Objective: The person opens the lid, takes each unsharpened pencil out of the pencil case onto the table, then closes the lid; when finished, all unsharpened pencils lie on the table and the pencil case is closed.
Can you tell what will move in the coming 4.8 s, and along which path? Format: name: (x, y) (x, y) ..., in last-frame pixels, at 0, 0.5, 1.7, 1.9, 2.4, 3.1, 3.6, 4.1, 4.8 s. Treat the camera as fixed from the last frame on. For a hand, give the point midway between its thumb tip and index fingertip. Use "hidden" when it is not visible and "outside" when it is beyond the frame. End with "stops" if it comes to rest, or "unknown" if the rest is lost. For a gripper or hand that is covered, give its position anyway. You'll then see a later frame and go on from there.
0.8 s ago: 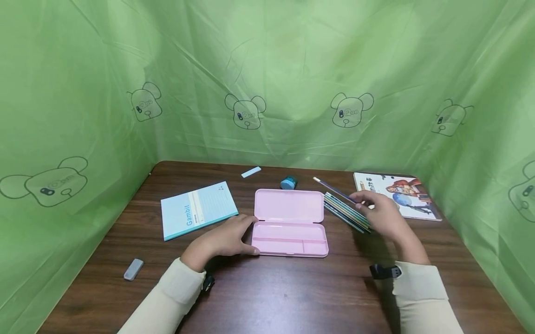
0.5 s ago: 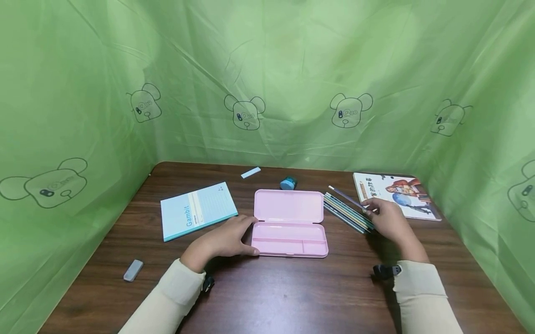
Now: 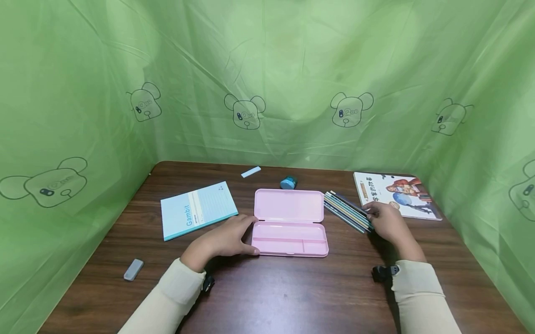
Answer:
pink pencil case: (289, 224) (289, 224) (289, 224) (290, 223) (290, 225) (290, 237) (290, 238) (290, 237) hidden
left hand: (258, 237) (257, 237) (258, 236) (258, 237) (256, 237) (262, 231) (282, 221) unknown
right hand: (367, 215) (367, 216) (338, 205) (321, 194) (317, 201) (308, 226) (299, 218) (298, 219) unknown

